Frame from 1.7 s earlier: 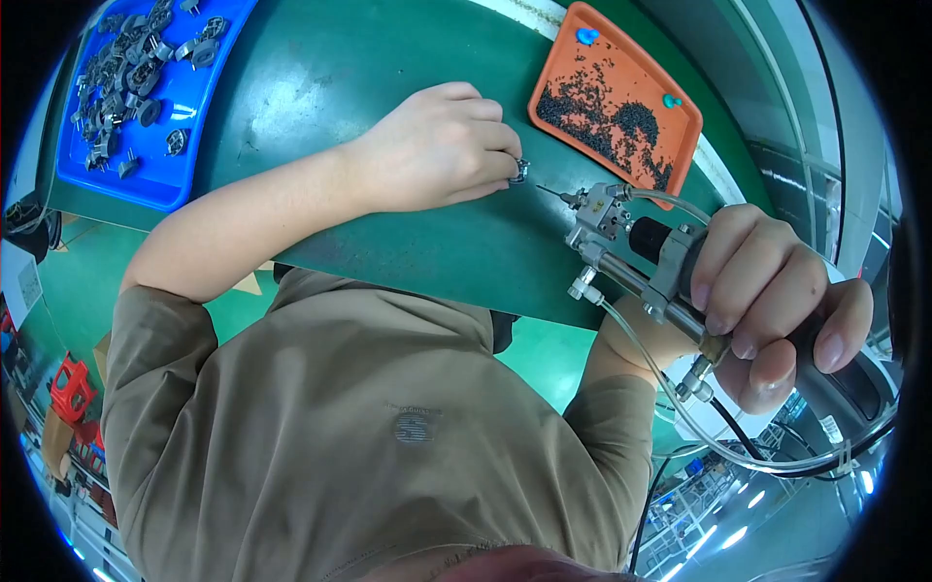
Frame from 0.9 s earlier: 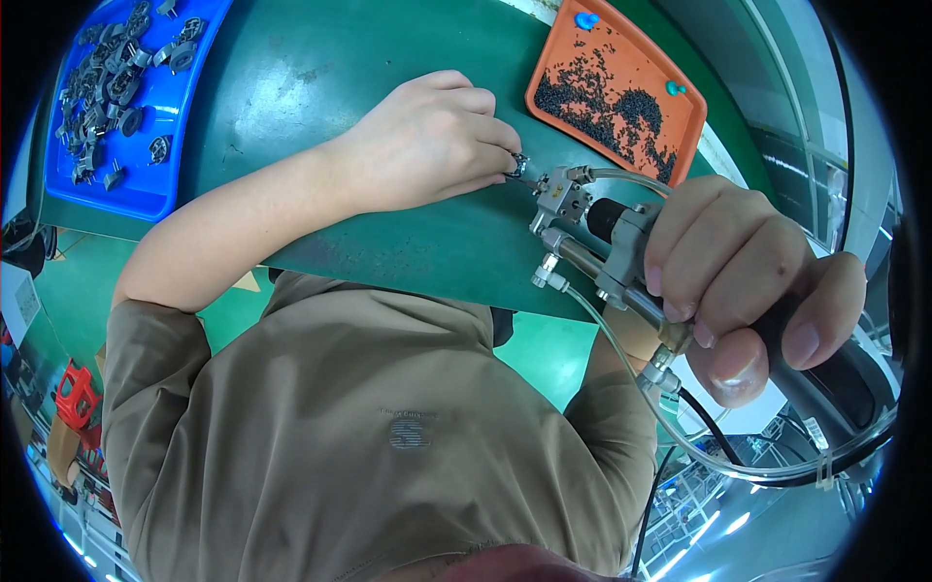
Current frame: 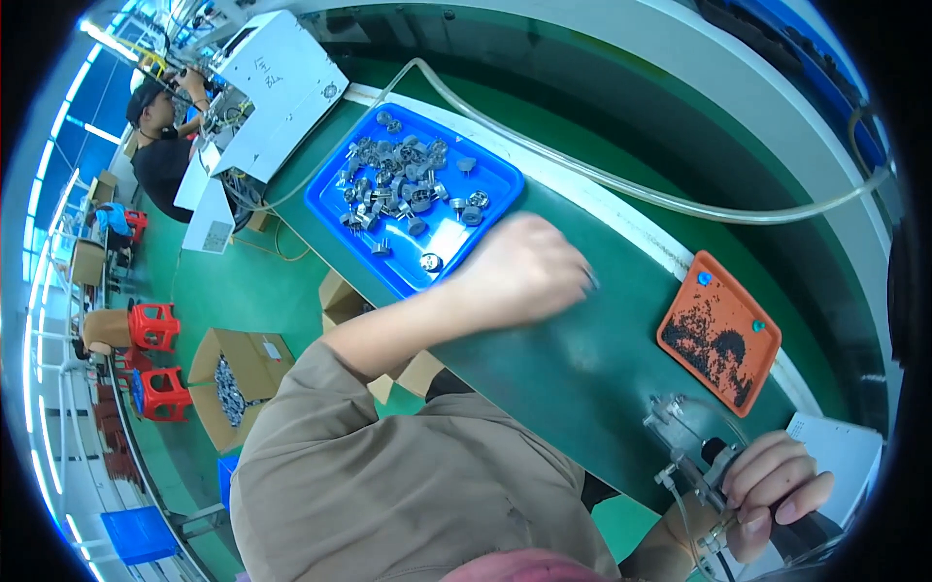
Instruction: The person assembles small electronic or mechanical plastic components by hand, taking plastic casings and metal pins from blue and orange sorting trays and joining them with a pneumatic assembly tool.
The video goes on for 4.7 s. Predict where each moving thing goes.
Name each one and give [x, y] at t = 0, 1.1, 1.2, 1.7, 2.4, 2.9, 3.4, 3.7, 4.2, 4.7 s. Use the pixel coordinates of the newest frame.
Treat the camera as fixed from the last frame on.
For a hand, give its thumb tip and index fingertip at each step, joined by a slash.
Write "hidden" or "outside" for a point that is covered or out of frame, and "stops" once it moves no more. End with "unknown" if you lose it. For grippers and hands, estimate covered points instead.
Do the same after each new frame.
pneumatic screwdriver: [735, 480] [774, 499] [777, 495] [785, 476] [780, 472] [777, 484] [773, 497] [770, 498] [787, 512] [780, 504]
left hand: [571, 291]/[574, 286] [562, 297]/[563, 279] [563, 297]/[567, 279] [634, 261]/[635, 232] [658, 212]/[631, 218] [653, 206]/[623, 219] [655, 205]/[626, 216] [654, 203]/[623, 214] [647, 187]/[612, 206] [648, 192]/[616, 209]
right hand: [746, 517]/[784, 509] [749, 467]/[808, 434] [747, 463]/[806, 433] [751, 447]/[808, 421] [744, 448]/[793, 436] unknown

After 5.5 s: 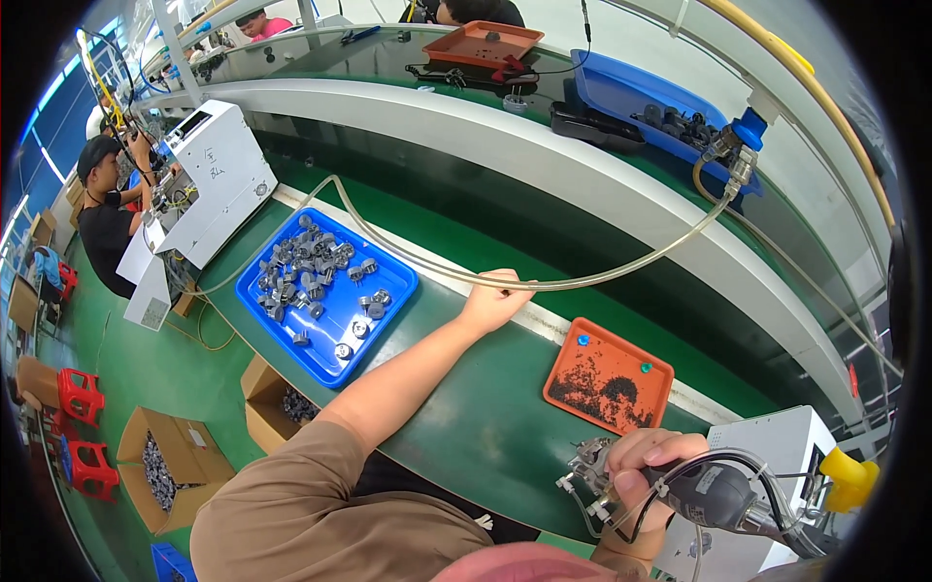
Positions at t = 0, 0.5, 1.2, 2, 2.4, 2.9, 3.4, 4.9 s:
pneumatic screwdriver: [664, 482] [660, 484] [654, 484] [647, 487] [646, 487] stops
right hand: [607, 479]/[653, 455] [603, 478]/[645, 457] [600, 483]/[643, 457] [592, 482]/[637, 460] [591, 485]/[635, 464] [584, 485]/[628, 460] [585, 486]/[626, 462] [577, 486]/[619, 460]

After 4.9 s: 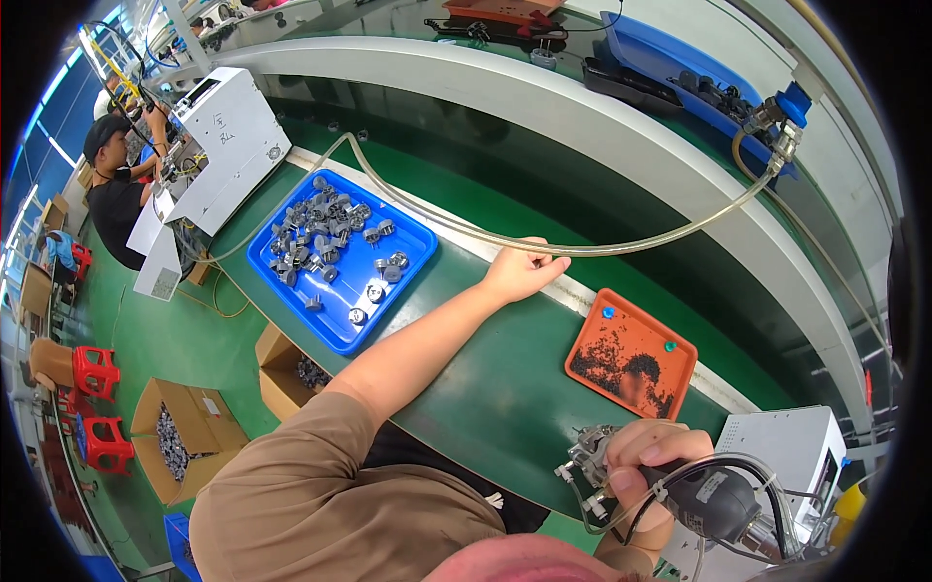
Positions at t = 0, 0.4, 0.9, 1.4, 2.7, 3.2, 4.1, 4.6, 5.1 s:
pneumatic screwdriver: [664, 482] [663, 483] [665, 481] [676, 478] [673, 441] [597, 419] [592, 426] [622, 420] [614, 416]
small grey plastic plug casing: [363, 135] [363, 135] [363, 135] hidden [413, 386] [468, 404] [477, 406] [537, 383] [541, 391]
left hand: [566, 265]/[539, 270] [569, 265]/[542, 270] [568, 257]/[543, 264] [403, 152]/[388, 127] [543, 379]/[536, 352] [554, 423]/[560, 394] [559, 418]/[573, 399] [531, 412]/[539, 406] [537, 416]/[542, 410]
right hand: [600, 474]/[648, 449] [598, 476]/[646, 451] [597, 475]/[647, 446] [620, 465]/[664, 444] [671, 451]/[672, 445] [678, 419]/[705, 392] [702, 443]/[719, 396] [659, 454]/[671, 412] [647, 452]/[656, 413]

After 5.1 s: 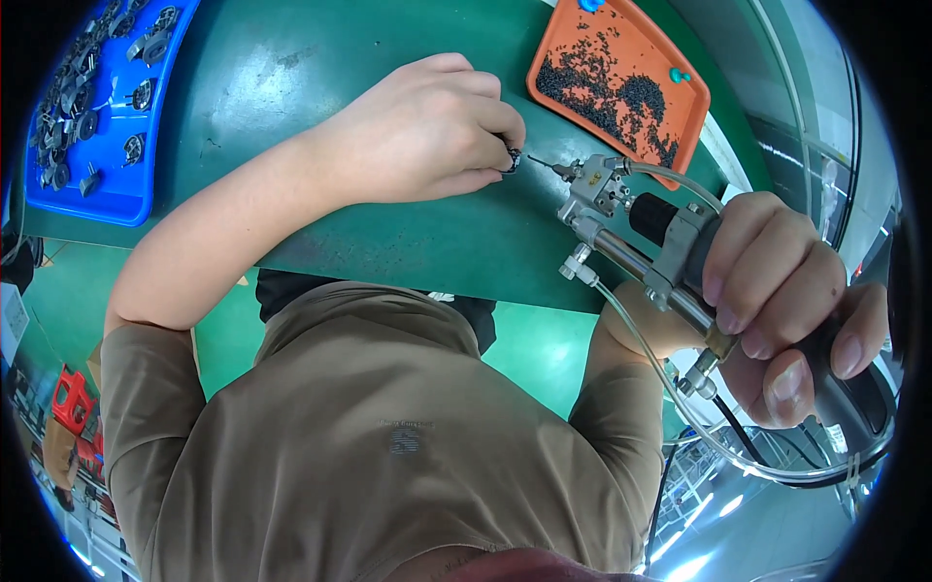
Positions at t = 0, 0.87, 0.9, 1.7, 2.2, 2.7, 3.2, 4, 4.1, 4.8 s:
pneumatic screwdriver: [714, 265] [695, 322] [694, 322] [684, 318] [703, 280] [692, 261] [686, 260] [750, 304] [747, 291] [681, 291]
left hand: [483, 174]/[489, 163] [491, 192]/[498, 176] [492, 193]/[496, 176] [483, 190]/[490, 178] [479, 186]/[486, 160] [478, 178]/[486, 165] stops
right hand: [772, 389]/[840, 375] [724, 474]/[785, 476] [721, 472]/[781, 476] [695, 474]/[758, 492] [740, 424]/[808, 413] [738, 426]/[813, 420] [724, 421]/[800, 419] [792, 399]/[847, 407] [797, 396]/[857, 393] [724, 417]/[799, 410]

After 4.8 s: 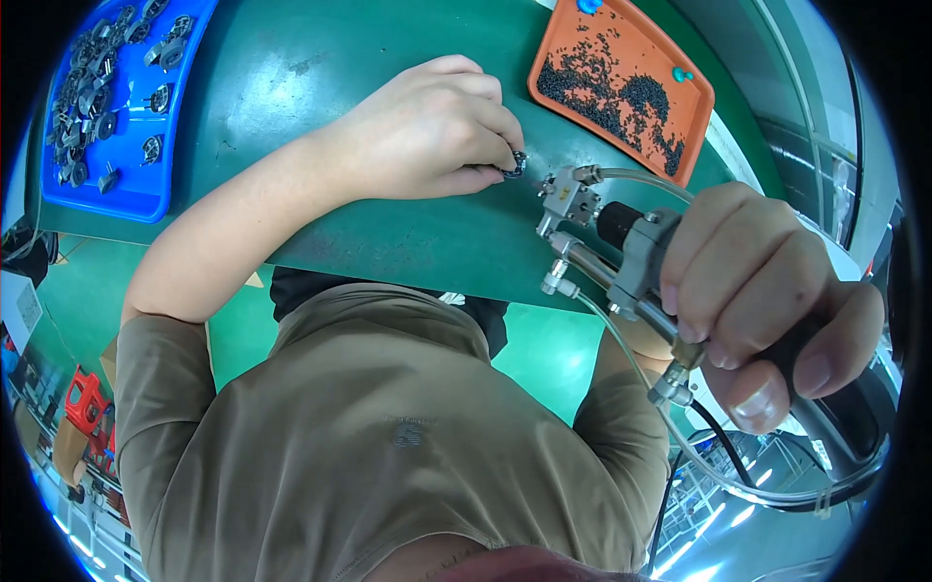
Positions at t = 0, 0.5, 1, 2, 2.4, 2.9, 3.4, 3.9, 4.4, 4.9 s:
pneumatic screwdriver: [677, 274] [738, 337] [800, 397] [825, 365] [766, 276] [716, 319] [768, 299] [779, 299] [766, 284] [707, 262]
small grey plastic plug casing: [515, 163] [531, 167] [354, 58] hidden hidden hidden hidden hidden hidden hidden
small grey plastic plug casing: hidden hidden hidden outside [520, 152] [516, 161] stops
left hand: [488, 173]/[499, 162] [492, 179]/[484, 173] [330, 90]/[326, 76] outside [494, 168]/[498, 155] [515, 194]/[534, 166] [542, 134]/[569, 115] [510, 137]/[539, 120] [501, 148]/[522, 134] [484, 188]/[502, 171]
right hand: [727, 405]/[805, 394] [666, 382]/[786, 348] [798, 438]/[834, 408] [797, 392]/[860, 381] [799, 374]/[859, 353] [719, 461]/[776, 465] [854, 470]/[865, 433] unknown

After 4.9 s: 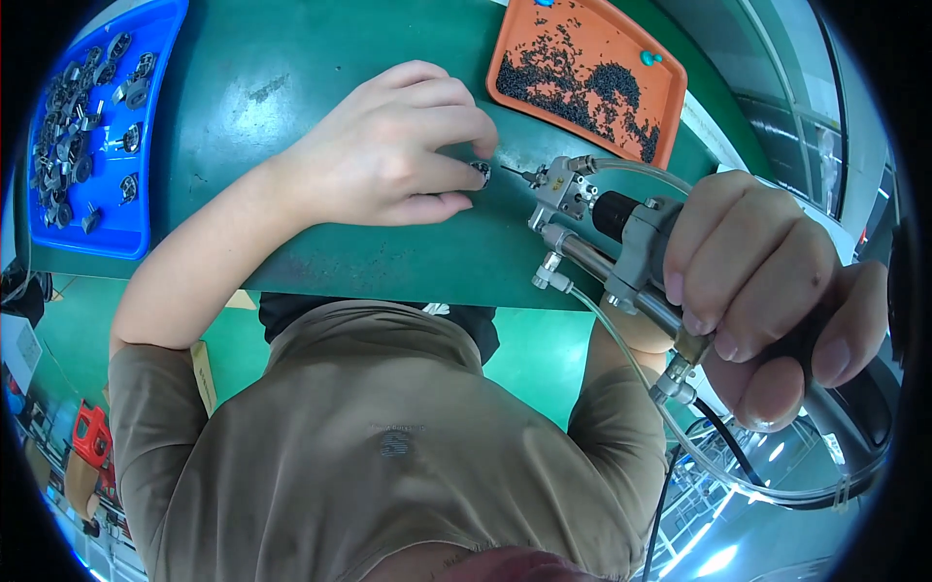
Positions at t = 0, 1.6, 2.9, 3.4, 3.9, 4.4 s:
pneumatic screwdriver: [673, 262] [716, 296] [636, 271] [628, 258] [731, 359] [773, 391]
left hand: [451, 199]/[468, 180] [455, 185]/[464, 172] [455, 177]/[471, 165] [457, 175]/[468, 163] [444, 184]/[446, 173] [103, 79]/[104, 57]
right hand: [758, 445]/[834, 376] [781, 411]/[846, 398] [720, 458]/[789, 410] [714, 446]/[777, 405] [719, 408]/[787, 383] [781, 439]/[830, 400]

